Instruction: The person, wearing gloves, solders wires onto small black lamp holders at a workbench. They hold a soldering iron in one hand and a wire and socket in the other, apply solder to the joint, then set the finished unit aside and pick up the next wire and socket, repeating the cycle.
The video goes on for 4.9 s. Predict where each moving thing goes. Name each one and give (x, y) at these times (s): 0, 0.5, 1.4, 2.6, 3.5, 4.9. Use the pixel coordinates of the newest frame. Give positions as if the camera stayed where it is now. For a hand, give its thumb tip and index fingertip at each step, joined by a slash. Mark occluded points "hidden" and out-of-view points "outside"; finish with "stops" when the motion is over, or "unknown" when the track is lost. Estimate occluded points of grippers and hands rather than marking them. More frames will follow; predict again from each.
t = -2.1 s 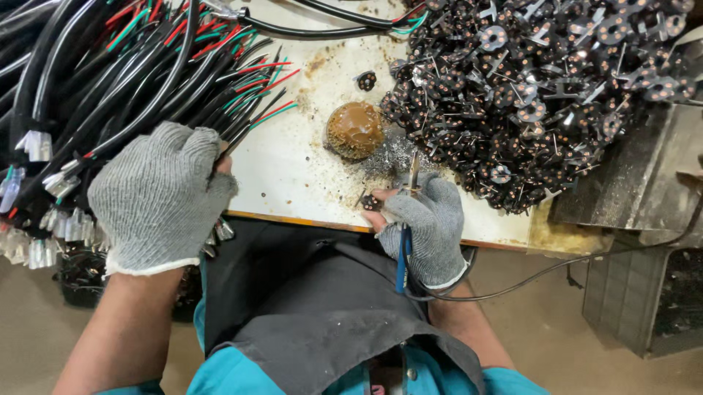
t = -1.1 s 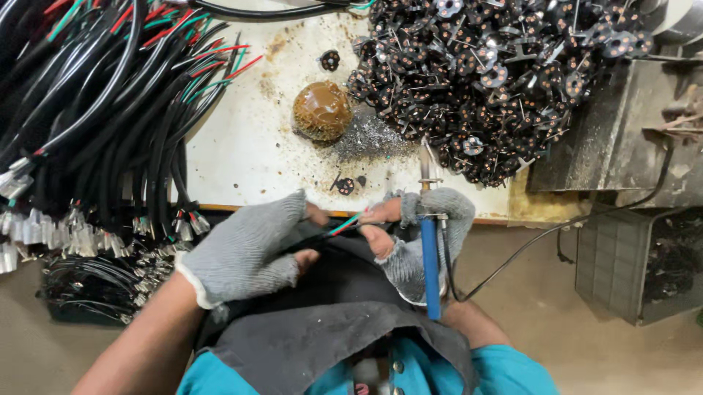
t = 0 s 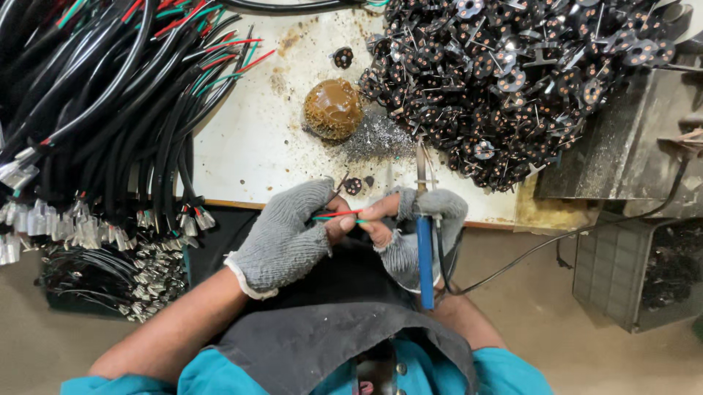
blue-handled soldering iron: (424, 227) (420, 211) (413, 208) (408, 242) (404, 244) (390, 249)
black cable with red and green wires: (319, 217) (327, 203) (277, 131) (332, 199) (342, 196) (337, 191)
left hand: (350, 222)/(339, 219) (350, 210)/(345, 202) (311, 126)/(293, 130) (347, 197)/(339, 194) (349, 195)/(342, 193) (344, 196)/(334, 187)
right hand: (364, 223)/(391, 204) (362, 206)/(372, 196) (375, 187)/(384, 182) (378, 232)/(389, 211) (382, 235)/(383, 216) (379, 239)/(371, 223)

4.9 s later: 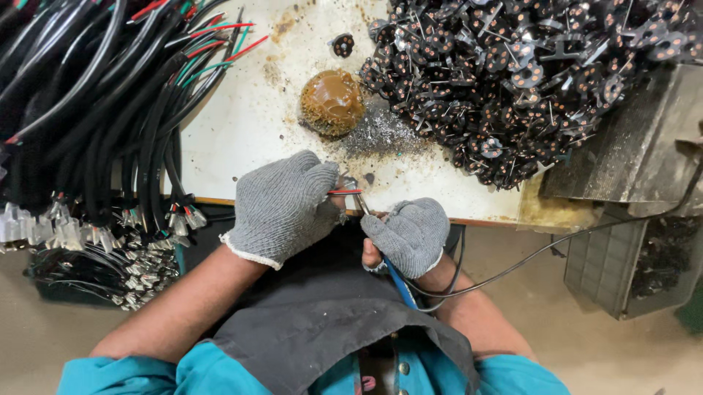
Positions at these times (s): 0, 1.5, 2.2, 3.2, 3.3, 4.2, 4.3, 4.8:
blue-handled soldering iron: (384, 250) (420, 203) (429, 225) (418, 189) (416, 187) (408, 193) (408, 192) (413, 216)
black cable with red and green wires: (330, 193) (331, 187) (326, 209) (260, 114) (261, 114) (268, 118) (266, 120) (327, 214)
small round black lamp holder: (348, 183) (349, 179) (355, 178) (278, 76) (280, 75) (281, 70) (278, 70) (363, 193)
left hand: (337, 198)/(326, 189) (343, 196)/(334, 177) (347, 220)/(347, 209) (298, 119)/(279, 118) (299, 121)/(280, 118) (303, 115)/(286, 117) (303, 116)/(283, 120) (345, 236)/(338, 229)
right hand: (373, 239)/(365, 223) (355, 183)/(372, 181) (366, 217)/(383, 212) (369, 175)/(401, 167) (368, 174)/(405, 163) (366, 176)/(375, 172) (366, 176)/(373, 171) (352, 204)/(367, 185)

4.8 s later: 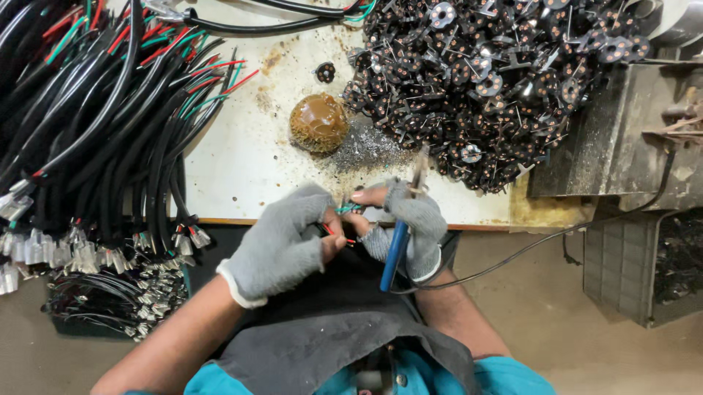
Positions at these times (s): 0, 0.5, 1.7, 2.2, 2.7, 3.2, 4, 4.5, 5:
blue-handled soldering iron: (402, 224) (378, 213) (380, 251) (376, 258) (383, 255) (378, 260) (407, 233) (483, 199) (417, 215)
black cable with red and green wires: (321, 226) (321, 198) (322, 201) (322, 202) (322, 203) (324, 200) stops
small round black lamp holder: (354, 205) (336, 195) (335, 193) (336, 194) (336, 195) (334, 191) (337, 191) stops
left hand: (339, 246)/(332, 241) (329, 205)/(318, 198) (331, 198)/(320, 196) (330, 214)/(321, 196) (333, 199)/(320, 196) (334, 200)/(321, 195) (330, 198)/(324, 193) stops
right hand: (344, 216)/(357, 197) (331, 207)/(346, 185) (358, 245)/(362, 230) (366, 245)/(356, 232) (362, 244)/(362, 226) (368, 246)/(357, 234) (376, 234)/(380, 229) (434, 165)/(484, 168) (407, 178)/(410, 177)

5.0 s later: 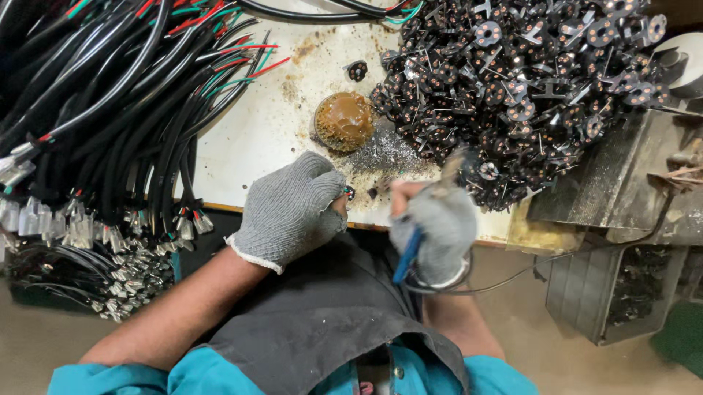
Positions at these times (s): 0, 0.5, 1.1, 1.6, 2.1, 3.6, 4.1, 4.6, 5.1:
blue-handled soldering iron: (423, 225) (410, 220) (395, 208) (374, 227) (412, 220) (397, 214) (393, 219) (438, 247) (433, 247)
black cable with red and green wires: hidden hidden hidden hidden hidden (172, 158) (166, 193) (316, 242) (342, 233)
small round black lamp holder: hidden (373, 197) (368, 182) (371, 183) (371, 183) (357, 197) stops
left hand: (342, 197)/(335, 192) (343, 197)/(334, 193) (339, 200)/(333, 195) (340, 198)/(334, 192) (340, 202)/(333, 193) (179, 174)/(164, 167) (196, 198)/(177, 178) (305, 260)/(302, 237) (365, 246)/(356, 232)
right hand: (418, 187)/(421, 186) (376, 205)/(383, 196) (367, 180)/(380, 175) (367, 224)/(357, 215) (367, 203)/(399, 185) (355, 208)/(370, 190) (349, 215)/(370, 196) (382, 231)/(386, 222) (372, 240)/(381, 230)

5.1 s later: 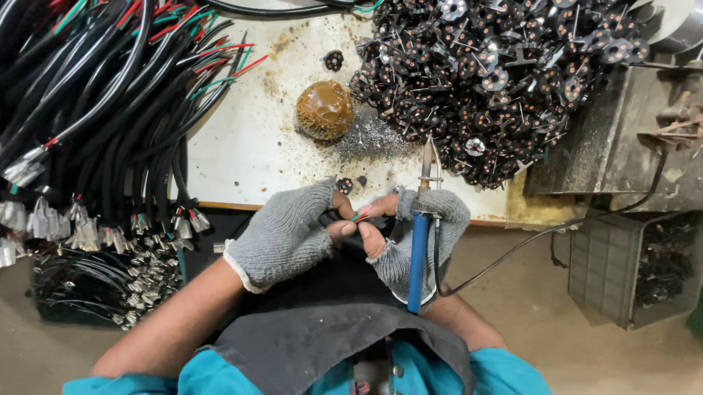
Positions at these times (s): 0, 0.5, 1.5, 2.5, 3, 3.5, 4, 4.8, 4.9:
blue-handled soldering iron: (421, 225) (414, 229) (426, 214) (402, 194) (387, 199) (373, 207) (389, 235) (382, 243) (374, 249)
black cable with red and green wires: (330, 219) (324, 226) (316, 213) (261, 130) (265, 127) (289, 172) (316, 193) stops
left hand: (353, 230)/(344, 218) (342, 238)/(335, 237) (346, 218)/(341, 215) (291, 126)/(279, 129) (296, 122)/(280, 125) (315, 179)/(302, 173) (326, 195)/(319, 193) (326, 196)/(315, 194) (325, 197)/(313, 193)
right hand: (360, 224)/(368, 213) (353, 239)/(358, 227) (361, 219)/(376, 207) (355, 178)/(387, 171) (355, 196)/(358, 175) (334, 203)/(353, 182) (356, 241)/(371, 208) (363, 233)/(363, 213) (362, 240)/(358, 223)

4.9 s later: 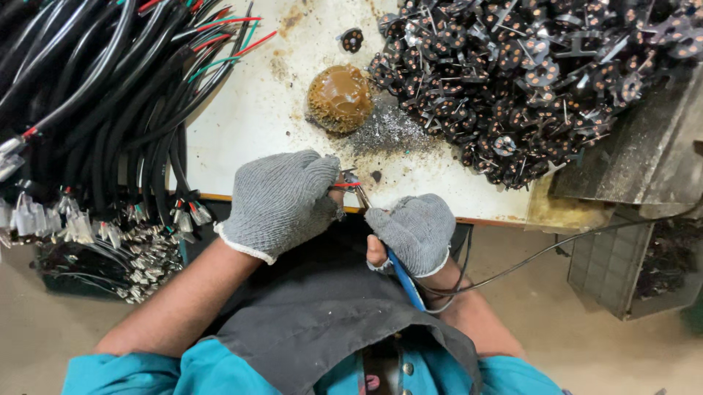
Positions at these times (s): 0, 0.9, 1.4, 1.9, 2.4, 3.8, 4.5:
blue-handled soldering iron: (386, 246) (398, 248) (394, 247) (389, 248) (400, 238) (398, 235) (410, 217)
right hand: (372, 236)/(370, 218) (379, 237)/(379, 217) (376, 238)/(375, 217) (368, 243)/(370, 219) (378, 228)/(383, 205) (370, 222)/(378, 202) (379, 218)/(398, 180)

